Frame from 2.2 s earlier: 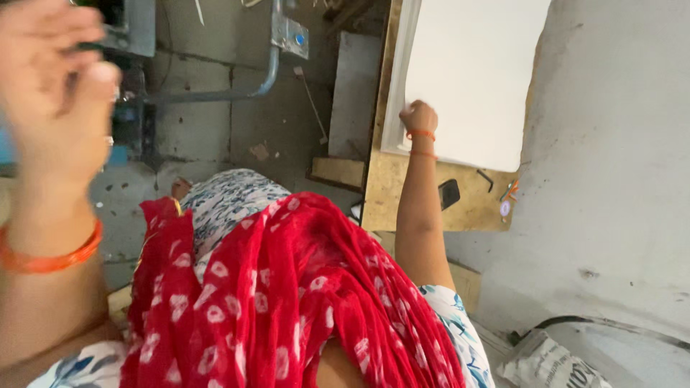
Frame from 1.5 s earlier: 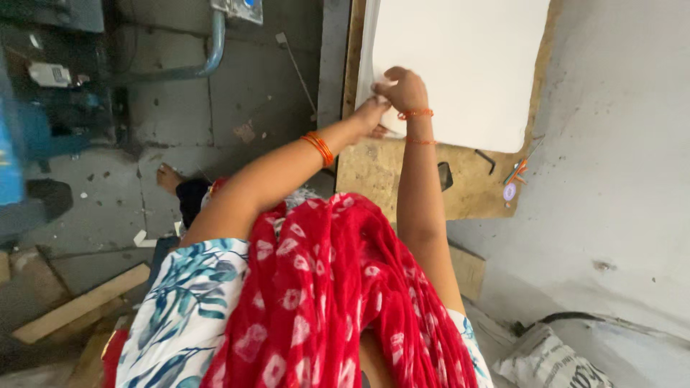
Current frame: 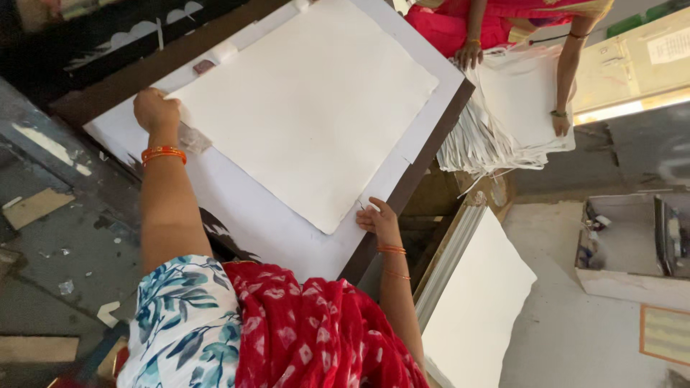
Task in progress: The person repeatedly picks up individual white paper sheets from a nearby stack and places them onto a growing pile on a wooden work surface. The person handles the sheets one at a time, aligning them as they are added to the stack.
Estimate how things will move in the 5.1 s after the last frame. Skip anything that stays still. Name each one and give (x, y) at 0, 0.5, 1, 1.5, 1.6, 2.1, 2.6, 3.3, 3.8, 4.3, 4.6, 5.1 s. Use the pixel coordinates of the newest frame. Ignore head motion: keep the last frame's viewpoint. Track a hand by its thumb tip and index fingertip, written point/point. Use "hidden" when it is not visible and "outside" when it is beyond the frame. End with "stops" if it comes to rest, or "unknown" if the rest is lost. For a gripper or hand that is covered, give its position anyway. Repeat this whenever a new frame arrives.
white paper sheet: (307, 113) hidden hidden hidden hidden (345, 159) hidden hidden hidden hidden hidden hidden
white paper sheet: (480, 307) (497, 280) (491, 318) (492, 334) (494, 333) (487, 295) (479, 174) (343, 110) (212, 79) stops
white paper sheet: hidden hidden hidden hidden hidden hidden (502, 296) (502, 296) (493, 267) (484, 305) (487, 316) (497, 311)
right hand: (371, 207)/(369, 201) (432, 287)/(445, 293) (432, 316)/(435, 320) (431, 319)/(439, 321) (430, 316)/(437, 317) (452, 382)/(456, 380) (452, 256)/(455, 245) (414, 226)/(412, 217) (427, 275)/(440, 284) (417, 301)/(433, 304) (430, 305)/(434, 309) (441, 301)/(444, 299)

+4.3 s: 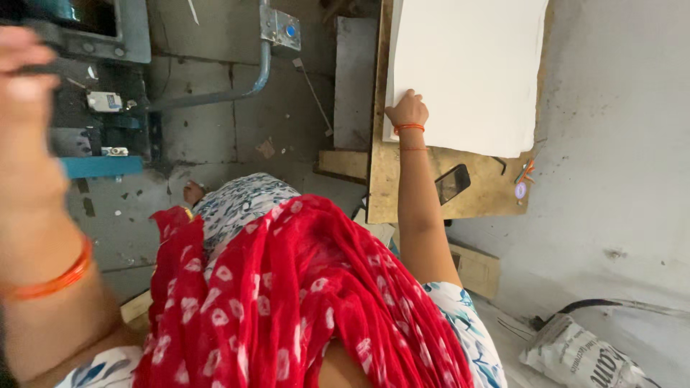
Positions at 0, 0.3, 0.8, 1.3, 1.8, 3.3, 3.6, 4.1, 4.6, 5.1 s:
white paper sheet: (469, 59) (476, 73) (487, 58) (481, 6) outside hidden hidden hidden outside hidden
white paper sheet: hidden hidden hidden hidden (466, 34) (467, 64) (470, 72) (449, 29) outside outside
left hand: (101, 90)/(51, 41) (348, 113)/(351, 97) (400, 110)/(402, 110) (397, 37)/(414, 14) outside unknown
right hand: (386, 108)/(409, 97) (401, 105)/(413, 103) (408, 94)/(417, 85) (489, 139)/(483, 134) outside (397, 89)/(410, 88) (393, 96)/(410, 87) (456, 115)/(470, 105) (450, 109)/(455, 91) outside

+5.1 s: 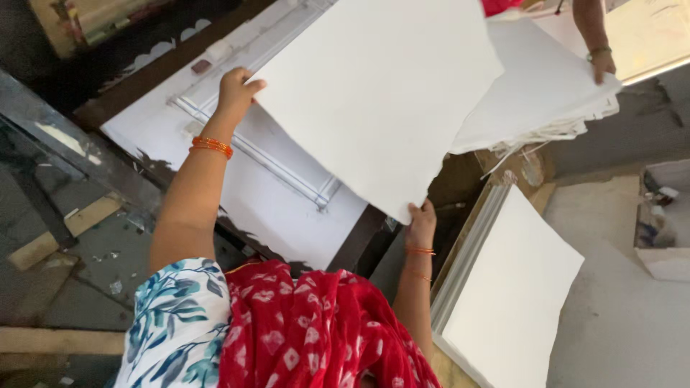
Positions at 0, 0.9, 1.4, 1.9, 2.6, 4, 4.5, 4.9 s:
white paper sheet: (383, 92) (248, 113) hidden hidden hidden hidden hidden hidden
white paper sheet: (511, 296) (499, 267) (486, 321) (481, 321) (472, 295) (304, 102) (240, 90) hidden
white paper sheet: hidden hidden hidden hidden hidden (497, 276) (503, 271) (500, 319)
right hand: (412, 207)/(414, 196) (425, 260)/(434, 264) (429, 302)/(439, 305) (429, 300)/(433, 304) (461, 373)/(475, 380) (403, 218)/(403, 210) (426, 291)/(437, 300) (432, 311)/(440, 316)

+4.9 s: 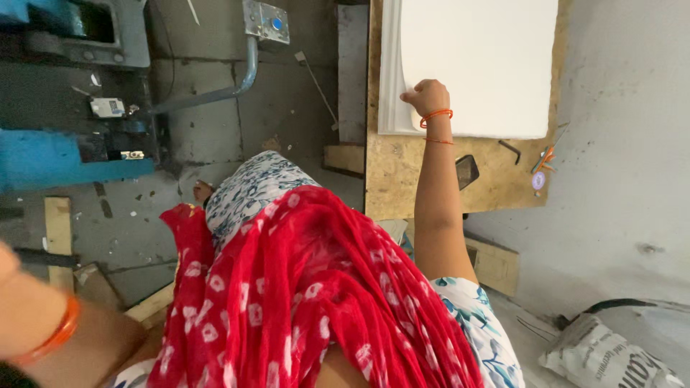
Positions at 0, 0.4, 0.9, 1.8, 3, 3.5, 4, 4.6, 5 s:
white paper sheet: (479, 48) (485, 47) (462, 16) outside outside hidden hidden hidden hidden
white paper sheet: hidden hidden hidden (463, 30) outside (465, 41) (470, 39) outside outside
stack of white paper sheets: (470, 51) (470, 51) (470, 51) (470, 51) (470, 51) (470, 51) (470, 51) outside outside
right hand: (403, 97)/(416, 92) (404, 96)/(418, 92) (497, 119)/(509, 117) outside (368, 68)/(393, 64) (391, 91)/(405, 89) (425, 84)/(428, 87) (514, 90)/(519, 113) (503, 91)/(502, 114)

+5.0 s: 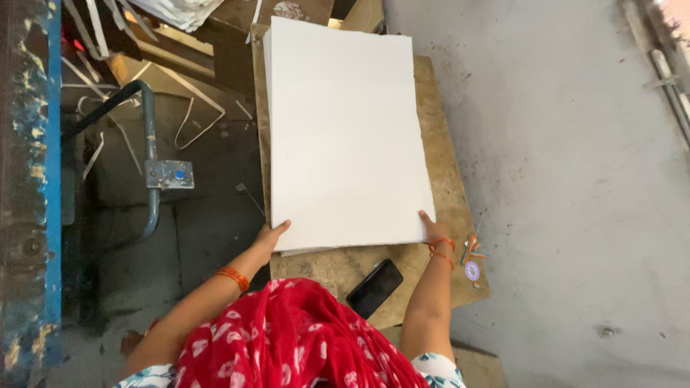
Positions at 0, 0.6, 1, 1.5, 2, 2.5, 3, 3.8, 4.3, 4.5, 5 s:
white paper sheet: (347, 135) (345, 142) (343, 146) (347, 149) (338, 137) (336, 144) (326, 141) (344, 159) (348, 162) stops
stack of white paper sheets: (345, 138) (344, 145) (341, 150) (343, 155) (334, 143) (329, 150) (312, 149) (293, 167) stops
left hand: (291, 223)/(286, 223) (288, 223)/(278, 227) (293, 236)/(286, 237) (296, 242)/(288, 241) (292, 237)/(284, 235) (287, 244)/(281, 244) (284, 246)/(283, 244) (298, 258)/(296, 242) (291, 244)/(291, 239) (290, 241)/(290, 236) (295, 236)/(293, 229)
right hand: (417, 208)/(428, 227) (420, 205)/(424, 219) (416, 201)/(426, 208) (413, 211)/(424, 218) (426, 211)/(426, 215) (433, 203)/(451, 199) (418, 211)/(438, 210) (284, 215)/(302, 211) (293, 205)/(301, 205) (294, 206)/(303, 205) (289, 208)/(300, 210)

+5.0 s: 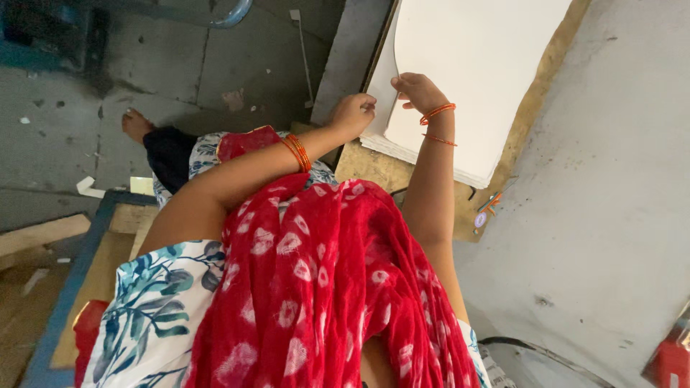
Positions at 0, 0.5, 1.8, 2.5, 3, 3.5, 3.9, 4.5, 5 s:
white paper sheet: (474, 63) (455, 39) hidden outside hidden hidden hidden hidden hidden
white paper sheet: hidden hidden (475, 12) (475, 12) outside (443, 65) (448, 62) (474, 27) (379, 4)
left hand: (374, 110)/(375, 100) (330, 104)/(339, 98) outside outside unknown
right hand: (393, 78)/(395, 85) (449, 148)/(462, 148) outside outside (353, 35)/(378, 42) (360, 60)/(375, 60) (368, 55)/(378, 55) (379, 52)/(396, 45) (402, 146)/(403, 140)

